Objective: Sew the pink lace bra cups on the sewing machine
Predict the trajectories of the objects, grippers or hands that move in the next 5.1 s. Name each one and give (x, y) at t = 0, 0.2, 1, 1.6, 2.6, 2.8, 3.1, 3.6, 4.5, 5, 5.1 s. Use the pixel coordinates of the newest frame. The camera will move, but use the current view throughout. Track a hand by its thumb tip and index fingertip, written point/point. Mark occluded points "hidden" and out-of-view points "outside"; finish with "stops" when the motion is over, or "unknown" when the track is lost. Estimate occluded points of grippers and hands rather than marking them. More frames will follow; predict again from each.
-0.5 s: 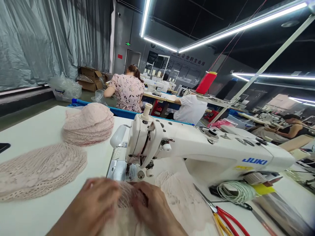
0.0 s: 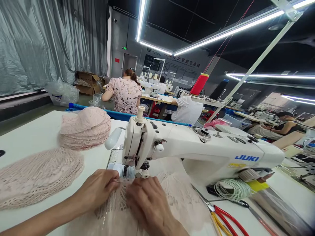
pink lace bra cup: (116, 210) (113, 204) (120, 181) (120, 181) (118, 177) (118, 169) (117, 165) (116, 168) (114, 164) (108, 154) (101, 160)
left hand: (115, 178)/(111, 188) (115, 173)/(118, 178) (123, 196)/(120, 201) (111, 189)/(120, 202) (114, 198)/(125, 200) (119, 188)/(125, 188) (123, 183)/(126, 182) (116, 191)/(124, 190) (116, 185)/(124, 185) (120, 177)/(118, 167) (120, 183)/(116, 175)
right hand: (132, 196)/(128, 188) (113, 218)/(121, 196) (120, 212)/(126, 198) (129, 194)/(127, 199) (119, 215)/(127, 198) (120, 201)/(127, 185) (123, 194)/(127, 177) (131, 192)/(140, 188) (129, 192)/(132, 181) (122, 198)/(129, 185) (120, 203)/(128, 189)

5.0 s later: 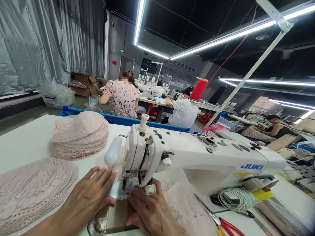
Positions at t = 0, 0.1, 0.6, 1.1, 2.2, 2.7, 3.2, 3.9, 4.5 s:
pink lace bra cup: (106, 164) (98, 172) outside hidden hidden hidden hidden hidden hidden
left hand: (118, 190)/(117, 178) (119, 198)/(115, 188) outside unknown
right hand: (121, 217)/(129, 200) (119, 225)/(127, 205) outside unknown

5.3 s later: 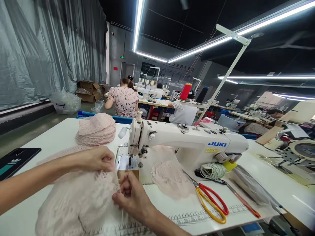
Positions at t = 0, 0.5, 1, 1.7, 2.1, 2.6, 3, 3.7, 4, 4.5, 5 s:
pink lace bra cup: (81, 200) (102, 178) (101, 171) (103, 170) (102, 170) (102, 171) (99, 174) (101, 170) (102, 168) (102, 167) (108, 156)
left hand: (114, 171)/(106, 172) (125, 166)/(124, 164) unknown
right hand: (116, 197)/(121, 186) (128, 182)/(126, 181) (130, 179)/(127, 178) (135, 180)/(131, 179) (135, 178)/(131, 181) (139, 174)/(130, 165) (135, 170)/(126, 163) (133, 170)/(127, 162) (137, 182)/(129, 176) (135, 175)/(130, 174) (135, 172)/(130, 169)

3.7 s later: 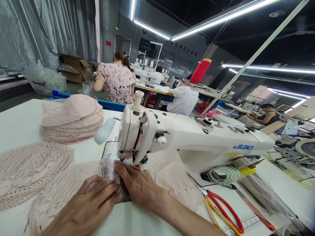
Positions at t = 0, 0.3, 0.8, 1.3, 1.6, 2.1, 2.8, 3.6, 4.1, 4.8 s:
pink lace bra cup: (71, 187) (72, 185) (74, 180) (85, 163) (83, 163) (84, 169) (85, 167) (84, 170) (108, 204) (161, 205)
pink lace bra cup: (175, 186) (175, 186) (175, 186) (175, 186) (175, 186) (175, 186) (175, 186) (175, 186) (165, 188) outside
left hand: (116, 200)/(127, 189) (117, 193)/(124, 188) (116, 185)/(118, 182) (111, 169)/(123, 163) (115, 170)/(122, 169) (117, 181)/(120, 182) (118, 180)/(122, 173) (116, 186)/(121, 182) (93, 190)/(109, 180) (172, 182)/(175, 180)
right hand: (125, 179)/(116, 167) (129, 202)/(117, 194) (126, 194)/(119, 189) (126, 187)/(119, 179) (127, 186)/(120, 179) (126, 189)/(120, 185) (120, 197)/(120, 182) (127, 192)/(123, 185) (179, 178)/(171, 176) unknown

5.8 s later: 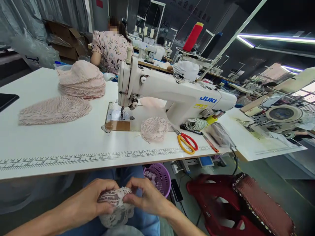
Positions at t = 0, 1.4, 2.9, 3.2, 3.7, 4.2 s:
pink lace bra cup: (116, 205) (112, 203) (113, 201) (115, 198) (109, 196) (95, 135)
left hand: (111, 207)/(113, 205) (117, 195)/(115, 197) (114, 195)/(113, 204) (113, 194)/(112, 202) (107, 185)/(102, 200) (116, 119)/(115, 120)
right hand: (122, 201)/(125, 197) (118, 197)/(123, 197) (117, 197)/(117, 188) (114, 195)/(120, 196) (114, 190)/(117, 191) (126, 124)/(125, 126)

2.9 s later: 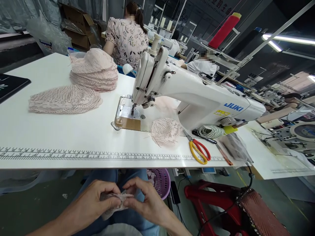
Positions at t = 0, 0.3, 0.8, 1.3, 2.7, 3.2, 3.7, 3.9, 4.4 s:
pink lace bra cup: (117, 202) (119, 199) (115, 198) (104, 127) (114, 109) (113, 104) stops
left hand: (119, 198)/(118, 207) (119, 198)/(117, 205) (115, 190)/(108, 204) (127, 116)/(126, 117) unknown
right hand: (123, 202)/(124, 192) (120, 199)/(126, 200) (121, 195)/(124, 196) (137, 122)/(136, 125) (134, 121)/(133, 116) (134, 122)/(133, 120) (130, 124)/(135, 122) (133, 123)/(135, 121) (133, 121)/(135, 120)

